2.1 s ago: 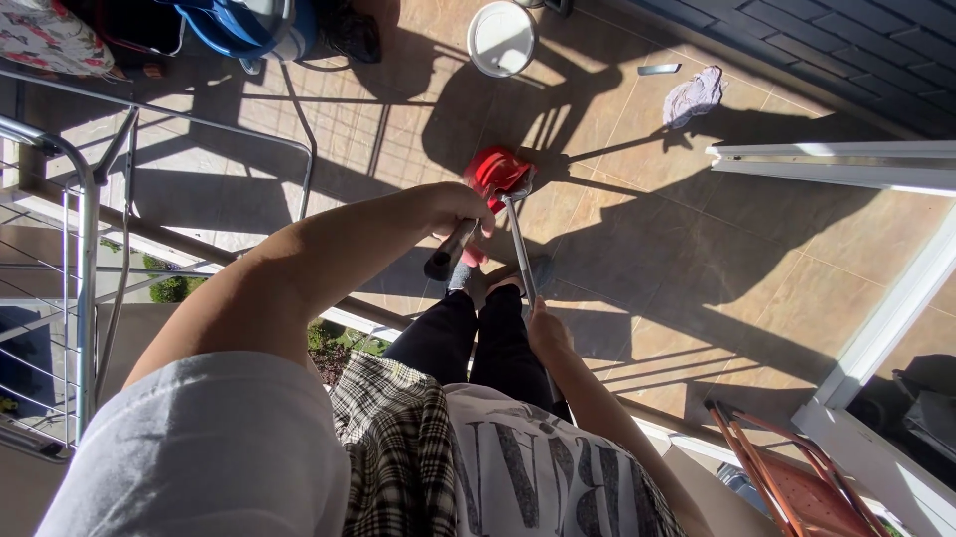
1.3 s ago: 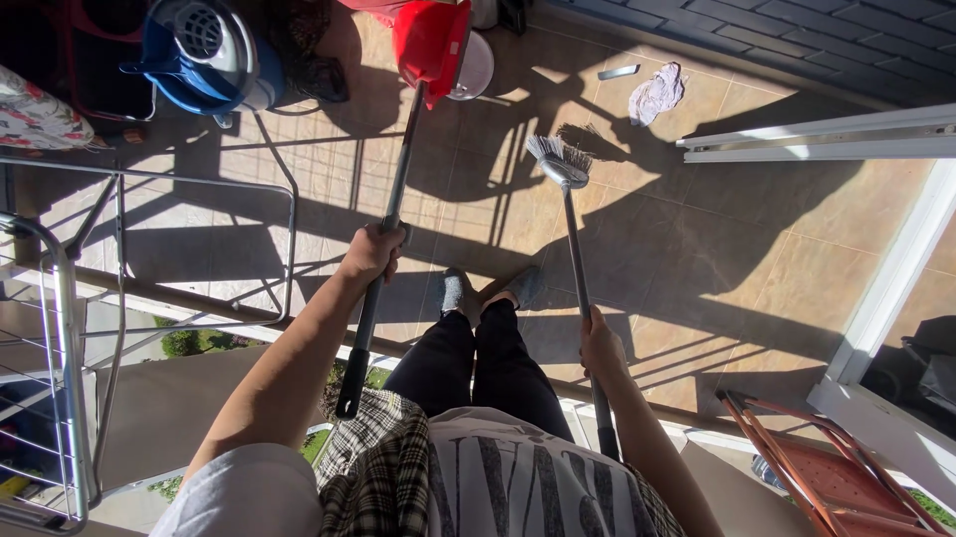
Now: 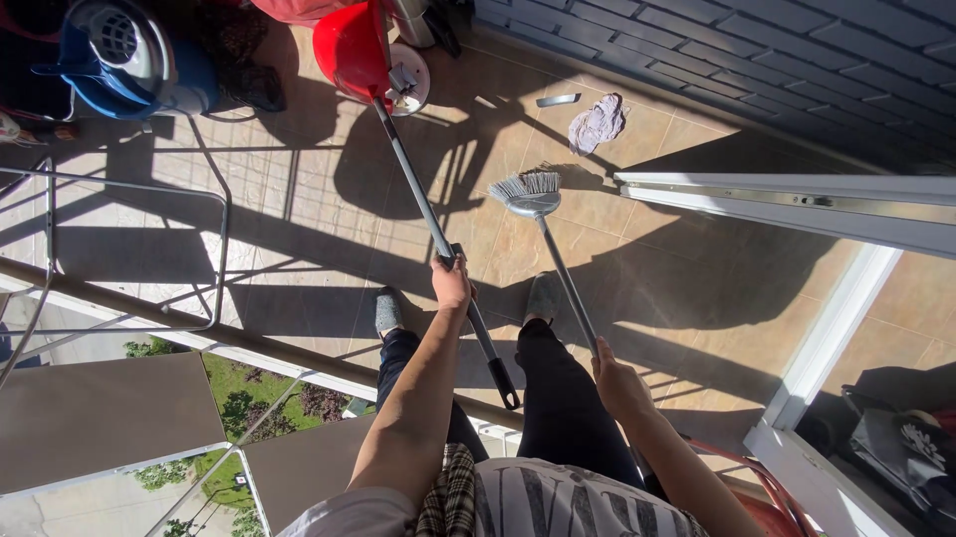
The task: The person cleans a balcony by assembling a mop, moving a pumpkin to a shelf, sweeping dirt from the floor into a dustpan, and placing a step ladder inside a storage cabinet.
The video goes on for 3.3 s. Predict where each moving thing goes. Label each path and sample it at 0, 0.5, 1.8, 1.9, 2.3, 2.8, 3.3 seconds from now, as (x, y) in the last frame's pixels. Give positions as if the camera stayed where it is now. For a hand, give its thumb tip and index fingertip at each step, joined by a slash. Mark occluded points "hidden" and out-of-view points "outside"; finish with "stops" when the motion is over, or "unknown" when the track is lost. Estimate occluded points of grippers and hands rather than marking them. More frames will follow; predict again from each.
red long-handled dustpan: (356, 57) (349, 65) (343, 98) (318, 116) (341, 188) (339, 226) (346, 262)
grey broom: (566, 280) (595, 282) (518, 255) (525, 255) (480, 224) (420, 231) (415, 266)
left hand: (457, 255)/(452, 260) (486, 260)/(477, 267) (473, 289)/(469, 295) (453, 306)/(450, 310) (372, 348)/(373, 363) (323, 331)/(320, 345) (296, 334)/(294, 343)
right hand: (592, 361)/(603, 339) (642, 349)/(648, 327) (561, 301)/(551, 290) (562, 295)/(554, 292) (471, 279)/(475, 286) (347, 271)/(354, 284) (340, 298)/(347, 310)

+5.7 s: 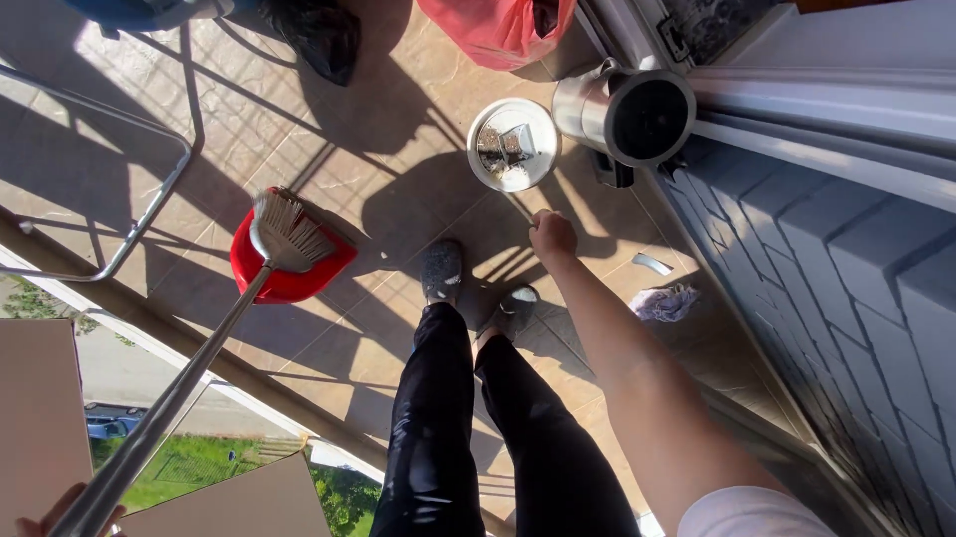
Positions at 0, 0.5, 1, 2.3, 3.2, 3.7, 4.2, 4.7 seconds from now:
grey swing-lid flap: (517, 145) (509, 143) (516, 131) (471, 274) outside hidden hidden hidden
right hand: (532, 228)/(536, 218) (521, 134)/(524, 121) (534, 141)/(531, 137) (498, 266)/(496, 252) unknown

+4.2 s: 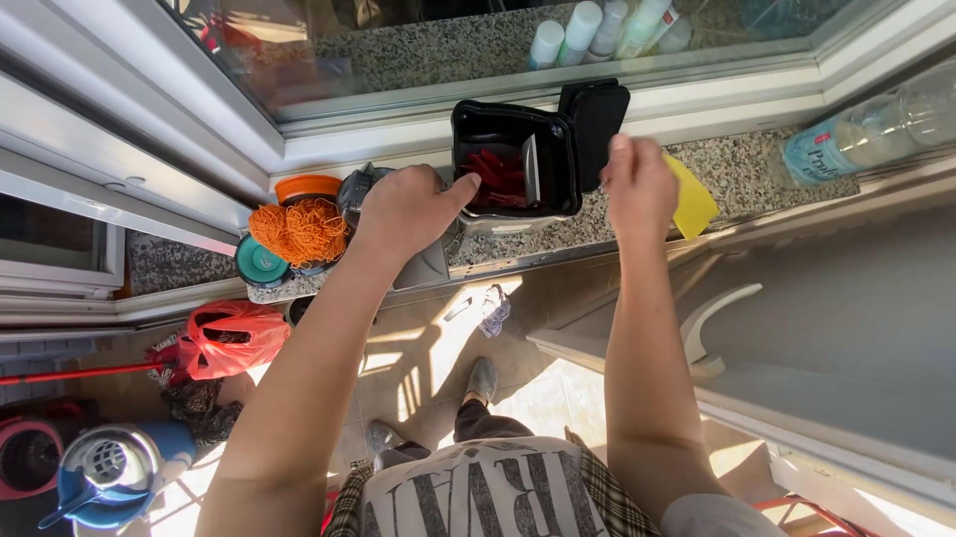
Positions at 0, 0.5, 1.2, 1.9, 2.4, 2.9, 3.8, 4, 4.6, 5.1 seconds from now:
grey swing-lid flap: (423, 264) (426, 300) (373, 355) (578, 346) (577, 330) (539, 343) (546, 378) (540, 364) (522, 352) (517, 360)
black mini bin lid: (515, 161) (596, 153) (525, 259) (540, 236) (515, 264) (501, 267) (512, 286) (515, 286) (510, 287) (505, 289)
yellow cloth: (687, 197) (674, 215) stops
left hand: (470, 179)/(435, 215) (475, 222)/(471, 154) (431, 247)/(453, 271) (480, 253)/(509, 256) (455, 268)/(486, 270) (449, 271)/(476, 279) (435, 340)/(471, 334) (443, 326)/(479, 317) (439, 300)/(477, 293) (435, 315)/(470, 310)
right hand: (616, 141)/(618, 150) (678, 176)/(631, 166) (602, 349)/(616, 244) (601, 391)/(608, 356) (617, 360)/(614, 348) (578, 349)/(574, 327) (567, 391)/(564, 361) (565, 380)/(558, 352) (543, 371)/(539, 346) (535, 378)/(535, 353)

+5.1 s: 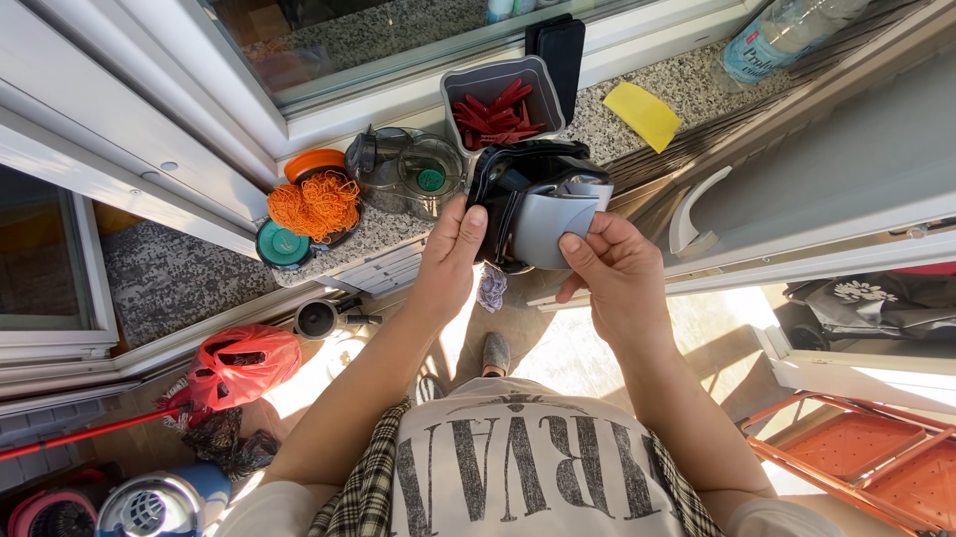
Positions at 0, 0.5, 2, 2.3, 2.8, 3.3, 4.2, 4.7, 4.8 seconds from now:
grey swing-lid flap: (553, 230) (551, 240) (517, 238) (515, 238) (516, 244) (515, 255) stops
black mini bin lid: (523, 191) (527, 195) (503, 198) (502, 196) (503, 201) (503, 210) (506, 214) (490, 220) (490, 222)
left hand: (476, 209)/(502, 205) (479, 216)/(502, 212) (450, 209)/(474, 188) (444, 209)/(465, 211) (448, 213)/(466, 232) (443, 224)/(462, 242) (448, 231)/(462, 249) stops
right hand: (571, 239)/(565, 221) (574, 244)/(568, 232) (535, 247)/(521, 237) (532, 243)/(517, 238) (533, 251)/(519, 243) (529, 261)/(515, 255) (538, 263)/(531, 261) (537, 257)/(525, 254) (537, 255)/(526, 255)

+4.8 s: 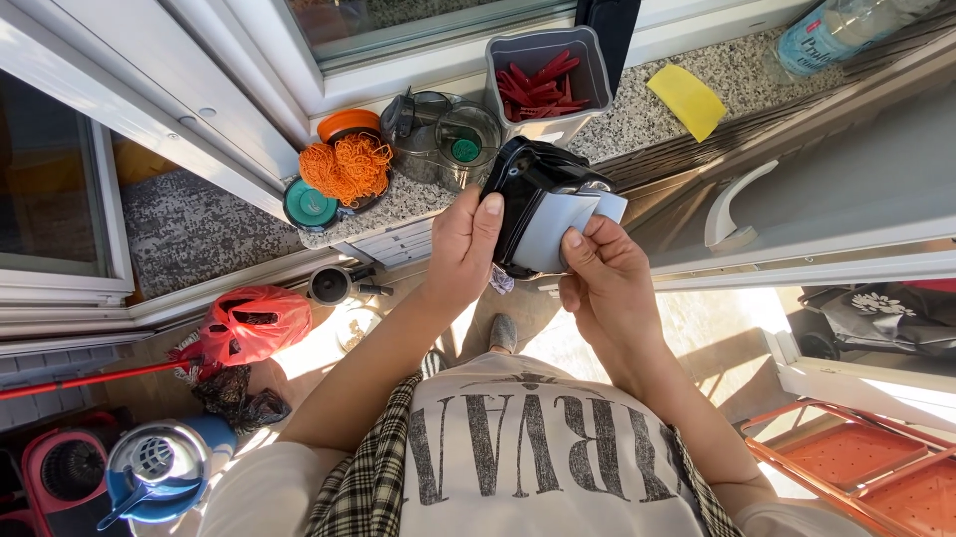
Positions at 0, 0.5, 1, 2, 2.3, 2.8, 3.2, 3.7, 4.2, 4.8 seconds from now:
grey swing-lid flap: (553, 231) (551, 236) (546, 223) (535, 271) (536, 273) (508, 241) (500, 247) (514, 259) (564, 90) (539, 52)
black mini bin lid: (532, 191) (527, 194) (515, 215) (506, 257) (507, 255) (522, 243) (527, 241) (541, 250) (579, 99) (555, 67)
left hand: (493, 197)/(500, 220) (504, 208)/(491, 228) (490, 193)/(498, 221) (480, 242)/(491, 263) (473, 238)/(489, 260) (466, 218)/(478, 216) (525, 258)/(472, 210) (530, 259)/(493, 218) (559, 90)/(523, 106) (547, 41)/(498, 95)
right hand: (576, 229)/(564, 228) (579, 233)/(567, 236) (569, 225)/(558, 232) (543, 274)/(534, 268) (544, 273)/(534, 265) (590, 251)/(595, 220) (578, 251)/(570, 225) (600, 257)/(564, 226) (652, 62)/(642, 52) (609, 22)/(598, 35)

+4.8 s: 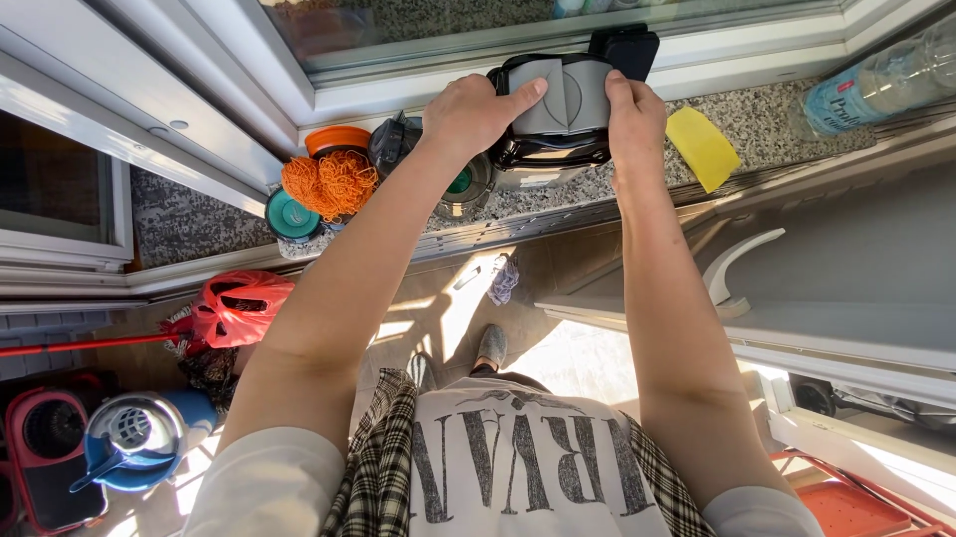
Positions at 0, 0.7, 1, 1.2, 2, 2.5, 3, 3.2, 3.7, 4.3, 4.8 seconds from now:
black mini bin lid: (553, 113) (542, 136) (542, 136) (542, 136) (542, 136) hidden hidden hidden hidden hidden hidden
left hand: (546, 87)/(492, 133) (503, 107)/(452, 76) (434, 210)/(399, 172) (440, 261)/(416, 216) (547, 395)/(545, 359) (491, 431)/(474, 406) (396, 427)/(380, 423) (390, 435)/(376, 433) (385, 471)/(373, 473) (385, 466)/(379, 470) (390, 467)/(384, 471)
right hand: (616, 73)/(605, 81) (679, 132)/(694, 113) (584, 285)/(600, 249) (574, 350)/(589, 328) (542, 529)/(555, 515) (573, 487)/(575, 467) (493, 361)/(496, 351) (470, 325)/(470, 313) (458, 292)/(454, 277) (456, 301)/(456, 280) (466, 290)/(466, 289)

